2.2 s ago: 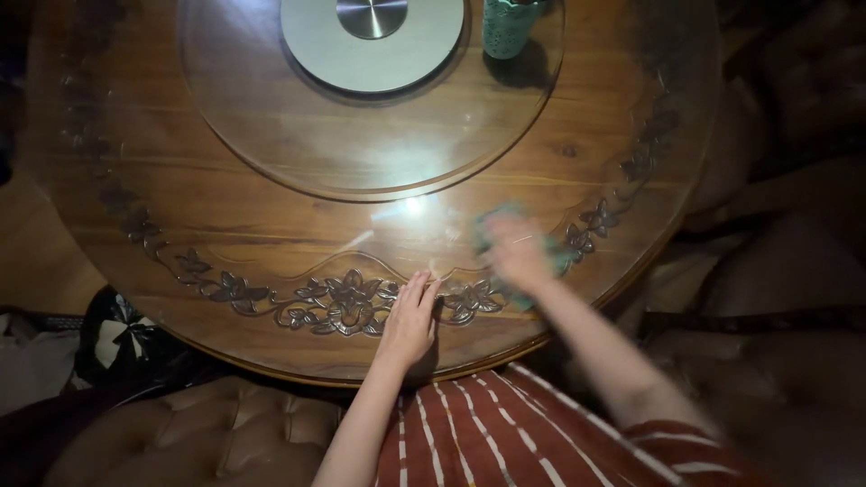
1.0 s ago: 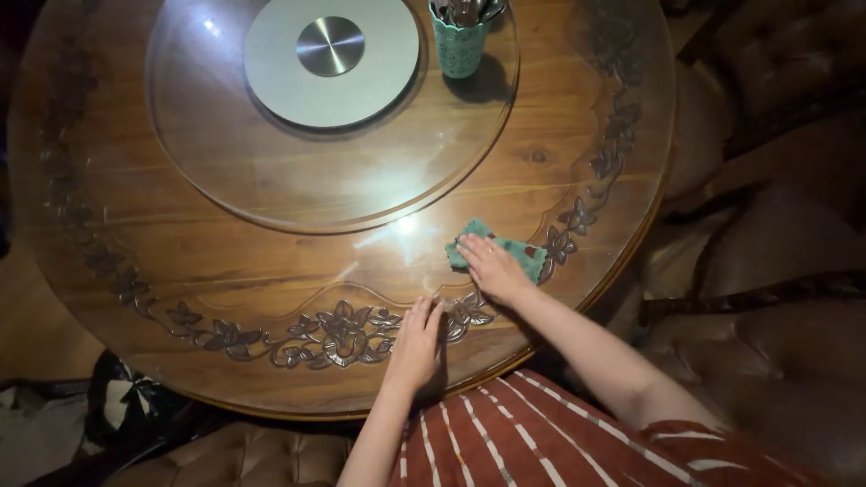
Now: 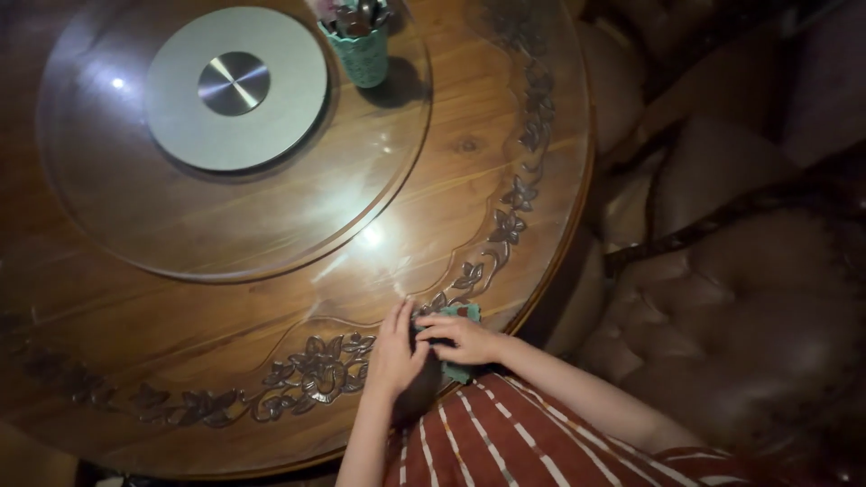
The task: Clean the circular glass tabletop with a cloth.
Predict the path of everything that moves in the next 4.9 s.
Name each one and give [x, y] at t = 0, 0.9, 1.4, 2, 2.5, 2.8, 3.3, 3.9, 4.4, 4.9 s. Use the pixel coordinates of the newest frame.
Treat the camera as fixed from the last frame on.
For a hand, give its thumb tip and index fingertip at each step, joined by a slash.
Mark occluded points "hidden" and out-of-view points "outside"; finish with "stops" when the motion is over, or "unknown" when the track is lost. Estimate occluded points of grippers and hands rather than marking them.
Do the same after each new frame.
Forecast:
gray-green cleaning cloth: [453, 338] [484, 254] [468, 296] [541, 209] [526, 216] [542, 196] [556, 127] [463, 272] [463, 278] [462, 287]
left hand: [420, 341]/[414, 301] [422, 256]/[436, 240] [432, 311]/[441, 296] [470, 314]/[473, 291] [478, 299]/[489, 260] [476, 289]/[480, 253] [467, 288]/[470, 249] [459, 282]/[451, 255] [456, 302]/[474, 272] [467, 309]/[469, 269]
right hand: [441, 359]/[424, 343] [522, 288]/[516, 263] [473, 314]/[458, 298] [524, 225]/[541, 191] [496, 237]/[503, 201] [499, 205]/[516, 174] [536, 126]/[551, 98] [468, 297]/[451, 282] [547, 280]/[530, 274] [543, 251]/[520, 234]

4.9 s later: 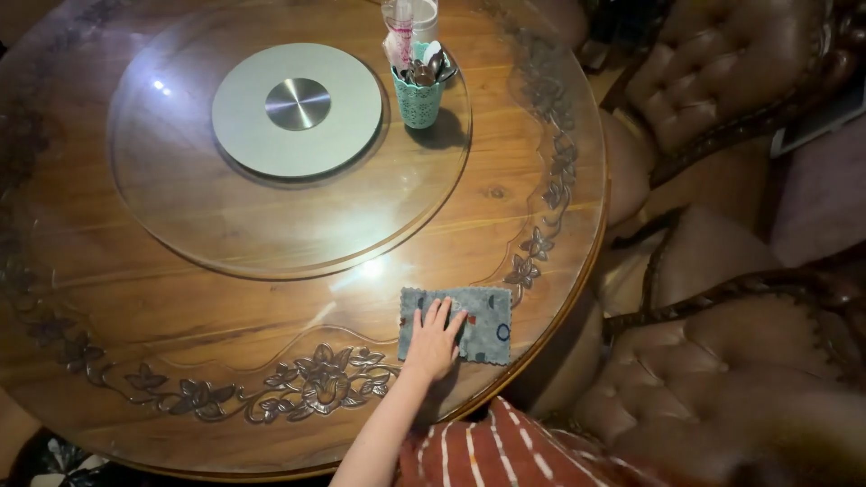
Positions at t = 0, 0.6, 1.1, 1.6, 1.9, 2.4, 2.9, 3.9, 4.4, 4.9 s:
gray-green cleaning cloth: [455, 325] [474, 278] [518, 151] [551, 162] [537, 226] [471, 312] [499, 312] [485, 334] [488, 335] [477, 344]
left hand: [457, 347]/[463, 309] [465, 292]/[451, 256] [510, 157]/[496, 136] [552, 159]/[551, 137] [531, 229]/[529, 202] [469, 329]/[448, 294] [499, 326]/[484, 287] [489, 350]/[474, 309] [489, 351]/[473, 310] [476, 362]/[459, 323]
right hand: [537, 295]/[519, 278] [463, 288]/[460, 257] [510, 153]/[504, 131] [552, 158]/[563, 138] [529, 227]/[542, 203] [468, 330]/[459, 303] [499, 327]/[497, 302] [491, 350]/[483, 319] [488, 352]/[482, 319] [479, 360]/[472, 328]

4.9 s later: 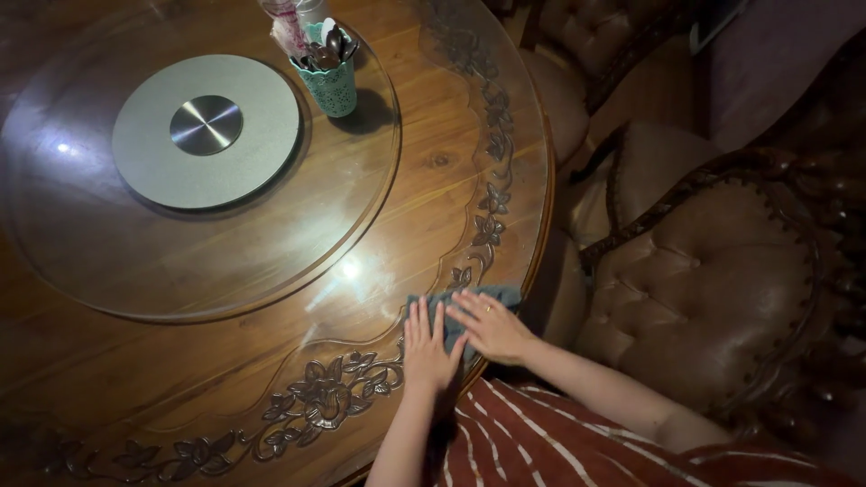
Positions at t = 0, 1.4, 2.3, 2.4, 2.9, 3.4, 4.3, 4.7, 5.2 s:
gray-green cleaning cloth: [460, 317] [428, 370] [360, 296] [334, 264] [361, 259] [374, 230] [371, 230] [376, 231] [359, 250]
left hand: [464, 334]/[436, 301] [430, 400]/[394, 364] [332, 283]/[314, 250] [325, 275]/[298, 244] [298, 302]/[303, 306] [286, 304]/[289, 307] [283, 302]/[299, 308] stops
right hand: [466, 332]/[450, 302] [429, 392]/[404, 365] [358, 277]/[354, 253] [356, 252]/[363, 233] [359, 233]/[364, 233] [378, 207]/[384, 208] [371, 209]/[377, 213] [376, 210]/[382, 211] [357, 229]/[365, 224]

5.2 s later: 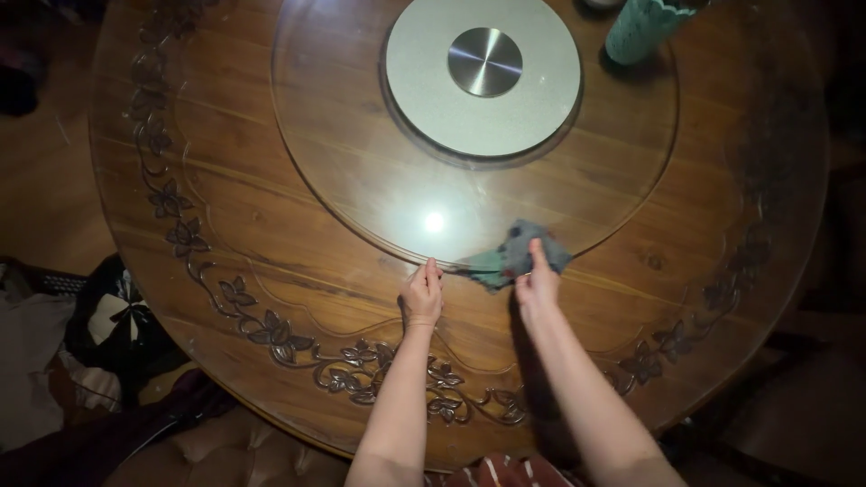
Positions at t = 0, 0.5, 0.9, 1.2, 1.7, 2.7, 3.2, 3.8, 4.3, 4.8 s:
gray-green cleaning cloth: [518, 256] [510, 257] [497, 262] [517, 255] [520, 256] [538, 256] [546, 256] [505, 264] [500, 265] [524, 252]
right hand: [536, 240]/[541, 237] [529, 240]/[535, 240] [507, 245]/[512, 248] [522, 241]/[525, 240] [531, 245]/[530, 246] [563, 247]/[555, 254] [570, 242]/[567, 244] [512, 250]/[516, 250] [494, 255]/[499, 252] [532, 239]/[539, 236]

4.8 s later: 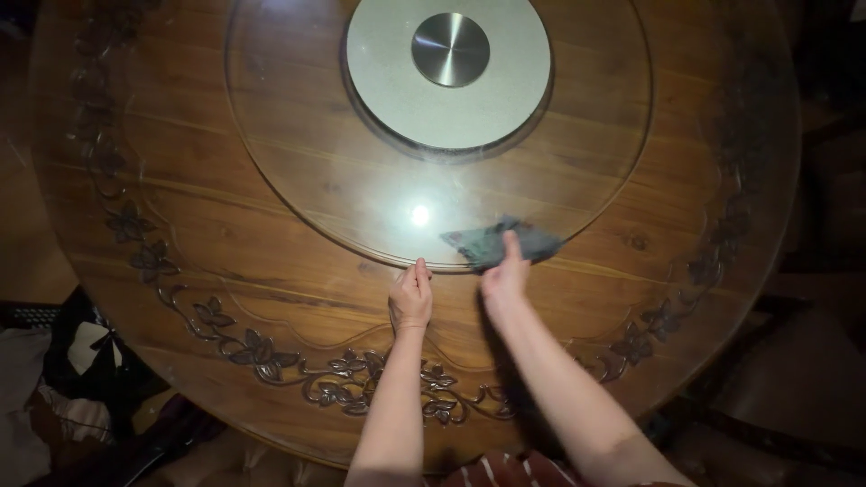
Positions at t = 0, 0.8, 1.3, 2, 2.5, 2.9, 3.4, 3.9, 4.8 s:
gray-green cleaning cloth: [502, 243] [493, 250] [472, 255] [522, 233] [495, 246] [488, 248] [532, 223] [523, 226] [521, 227]
right hand: [509, 231]/[517, 226] [498, 238]/[503, 235] [467, 244]/[470, 245] [539, 218]/[537, 219] [509, 227]/[510, 226] [484, 232]/[503, 229] [496, 222]/[496, 216] [501, 217]/[501, 213] [494, 229]/[492, 224]

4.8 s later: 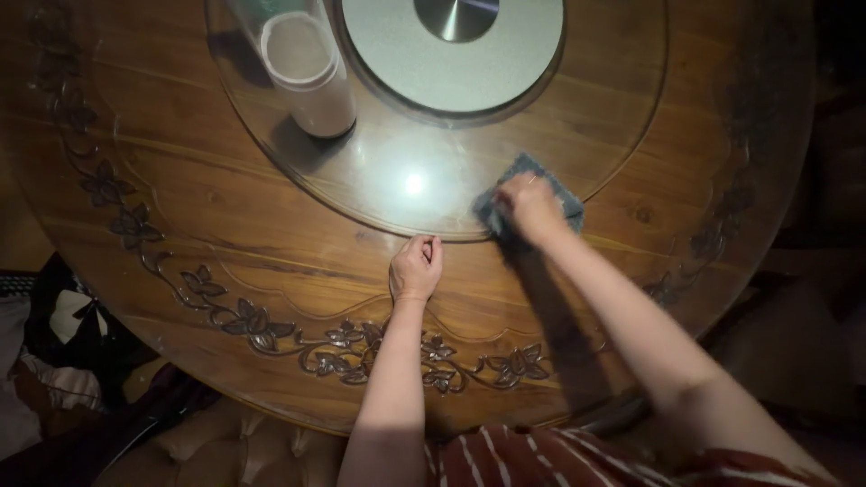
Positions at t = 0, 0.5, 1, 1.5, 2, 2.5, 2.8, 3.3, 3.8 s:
gray-green cleaning cloth: [529, 202] [527, 206] [486, 215] [513, 196] [487, 199] [519, 168] [469, 191] [478, 162] [477, 200]
round glass lazy Susan with metal hub: [456, 7] [455, 16] [455, 10] [450, 8] [453, 4] [462, 3] outside outside outside
right hand: [500, 202]/[499, 196] [494, 222]/[486, 208] [455, 244]/[433, 222] [482, 210]/[471, 176] [461, 206]/[445, 175] [496, 147]/[491, 118] [431, 193]/[416, 162] [439, 160]/[429, 122] [456, 201]/[442, 168]

